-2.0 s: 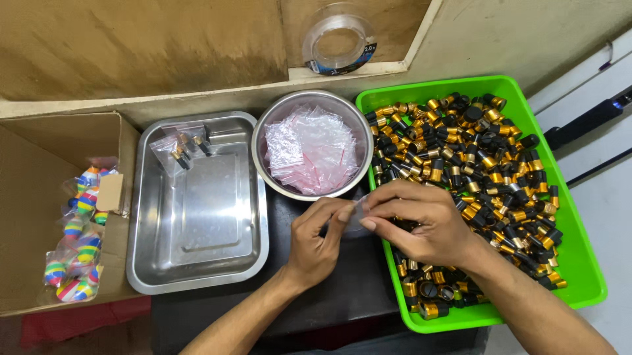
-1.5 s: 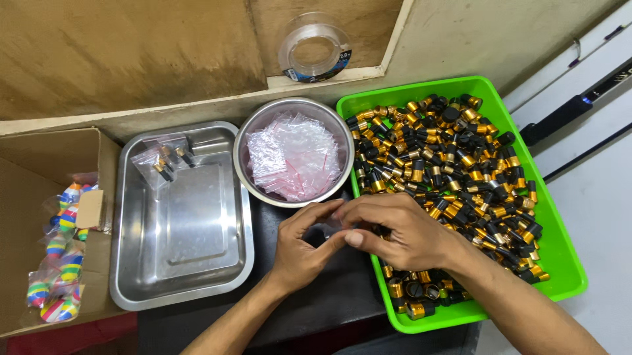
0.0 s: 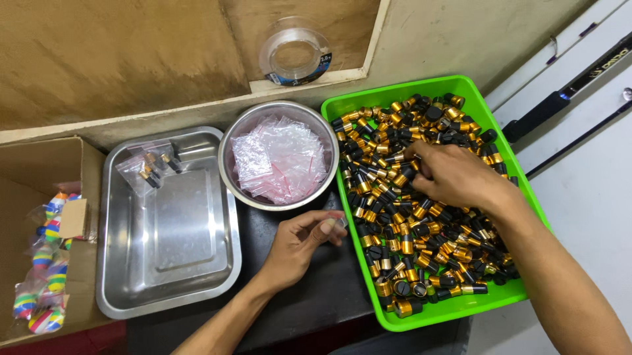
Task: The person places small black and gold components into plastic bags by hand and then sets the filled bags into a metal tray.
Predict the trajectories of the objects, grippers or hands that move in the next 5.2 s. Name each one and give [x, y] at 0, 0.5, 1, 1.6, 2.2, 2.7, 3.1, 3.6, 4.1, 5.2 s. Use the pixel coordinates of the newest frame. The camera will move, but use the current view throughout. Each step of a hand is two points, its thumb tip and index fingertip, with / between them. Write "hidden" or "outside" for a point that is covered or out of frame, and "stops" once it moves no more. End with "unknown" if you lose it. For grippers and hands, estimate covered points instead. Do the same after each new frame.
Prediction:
small clear zip bag: [339, 226] [326, 221] [318, 221] [321, 222] [316, 216] [317, 226] [314, 228] [307, 223] [314, 210] [319, 198]
black and gold component: [410, 158] [330, 200] [315, 218] [318, 222] [312, 217] [315, 226] [312, 230] [301, 227] [308, 211] [317, 200]
left hand: [332, 225]/[345, 217] [315, 215]/[339, 216] [309, 210]/[336, 217] [327, 223]/[328, 214] [311, 212]/[316, 211] [312, 216]/[319, 217] [312, 216]/[319, 220] [303, 212]/[311, 207] [315, 217]/[315, 199] [322, 219]/[324, 217]
right hand: [418, 183]/[416, 170] [337, 209]/[324, 199] [327, 225]/[317, 207] [331, 217]/[321, 215] [332, 211]/[327, 211] [329, 218]/[326, 216] [325, 220]/[323, 220] [326, 212]/[324, 217] [330, 201]/[327, 202] [337, 193]/[332, 188]

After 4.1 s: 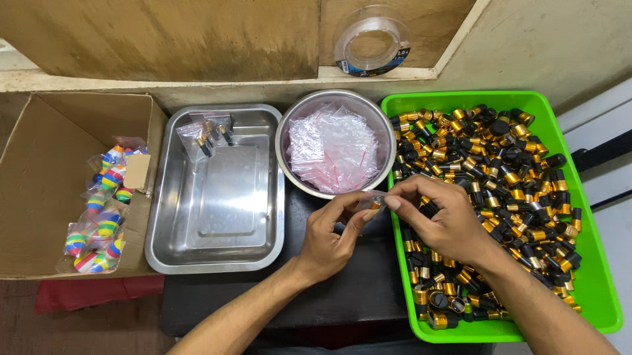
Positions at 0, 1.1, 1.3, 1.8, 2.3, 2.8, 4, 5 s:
small clear zip bag: [375, 205] [380, 194] [381, 184] [256, 154] [226, 136] [222, 133] [212, 125] [220, 128]
black and gold component: [375, 205] [386, 195] [387, 186] [265, 158] hidden hidden hidden [223, 135]
left hand: [371, 213]/[374, 195] [373, 216]/[374, 214] [386, 233]/[380, 231] [396, 252]/[381, 253] [394, 258]/[386, 248] [392, 255]/[383, 252] [388, 257]/[402, 220] [390, 247]/[373, 251]
right hand: [389, 199]/[385, 200] [397, 192]/[392, 187] [399, 180]/[394, 173] [268, 154]/[270, 150] [234, 128]/[228, 133] [228, 130]/[230, 127] [200, 169]/[197, 143] [262, 163]/[257, 131]

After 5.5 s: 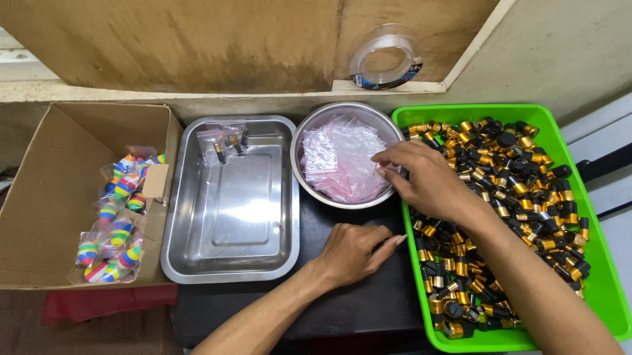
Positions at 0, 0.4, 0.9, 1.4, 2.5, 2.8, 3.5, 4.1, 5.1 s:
small clear zip bag: hidden hidden hidden hidden [375, 173] [394, 181] [366, 205] [382, 205] [387, 202]
left hand: [400, 243]/[389, 247] [400, 242]/[391, 246] [400, 242]/[391, 245] [400, 242]/[390, 248] [401, 241]/[391, 245] [400, 237]/[396, 237] [348, 200]/[366, 199] [363, 211]/[375, 198] [382, 224]/[374, 197]
right hand: [381, 175]/[374, 166] [381, 180]/[386, 180] [374, 186]/[368, 170] [368, 185]/[360, 179] [370, 180]/[363, 176] [397, 188]/[389, 184] [376, 213]/[376, 217] [402, 186]/[394, 179] [401, 185]/[394, 180]

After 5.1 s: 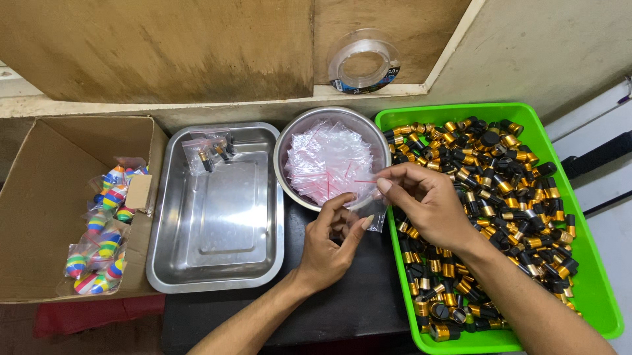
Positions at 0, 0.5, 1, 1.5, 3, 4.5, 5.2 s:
small clear zip bag: [368, 205] [400, 182] hidden hidden hidden hidden hidden
rectangular metal tray: [217, 206] [217, 206] [217, 206] [219, 207] [286, 171] [295, 173] [295, 173]
round steel bowl of zip bags: [332, 160] [332, 160] [331, 160] [335, 159] [456, 211] [228, 303] [216, 301]
left hand: [364, 227]/[355, 200] [346, 217]/[347, 202] [273, 296]/[259, 272] [210, 304]/[237, 278] [374, 169]/[366, 167] outside outside/[416, 332]
right hand: [381, 188]/[374, 183] [405, 169]/[388, 163] [370, 174]/[399, 203] [382, 173]/[389, 200] [524, 230]/[551, 270] [289, 283]/[305, 299] [267, 274]/[297, 292]

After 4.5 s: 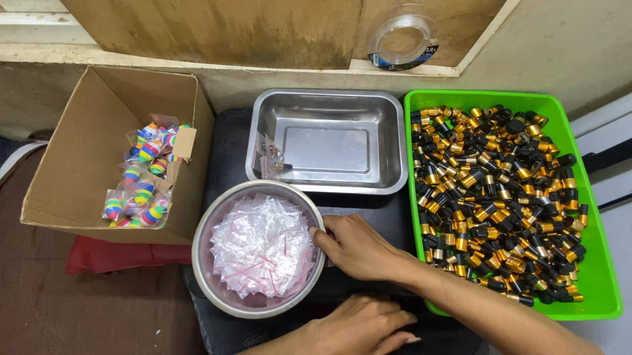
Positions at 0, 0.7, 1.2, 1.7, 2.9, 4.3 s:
round steel bowl of zip bags: [259, 248] [249, 245] [243, 244] stops
left hand: [413, 345]/[414, 325] [413, 312]/[427, 293] [403, 223]/[401, 222] [390, 197]/[381, 182] [381, 186]/[391, 190] [174, 295]/[162, 282]
right hand: [316, 237]/[328, 252] [298, 224]/[322, 245] [399, 170]/[386, 155] [408, 174]/[402, 163] [409, 174]/[401, 172] [367, 208]/[367, 179]

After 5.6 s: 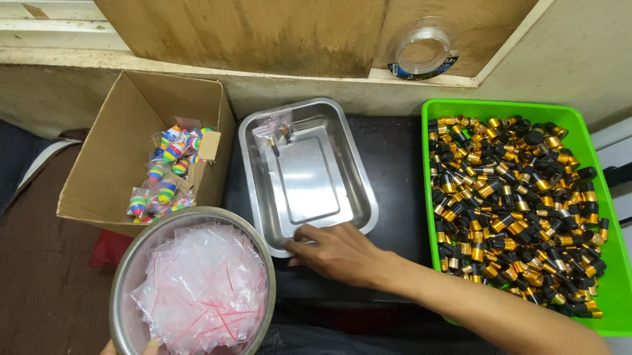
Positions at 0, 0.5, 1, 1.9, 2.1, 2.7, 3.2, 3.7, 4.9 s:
small clear zip bag: hidden [383, 212] [347, 230] [500, 179] [494, 185] [480, 189] [445, 185] [426, 188] [415, 182]
rectangular metal tray: [307, 176] [303, 174] [275, 168] stops
round steel bowl of zip bags: [193, 289] [203, 287] [214, 286] [381, 138] stops
right hand: [292, 265]/[283, 245] [356, 220]/[363, 202] [315, 213]/[319, 201] [472, 158]/[471, 144] [467, 161]/[465, 148] [453, 166]/[449, 158] [433, 165]/[424, 152] [433, 171]/[427, 141] [428, 188]/[426, 182]

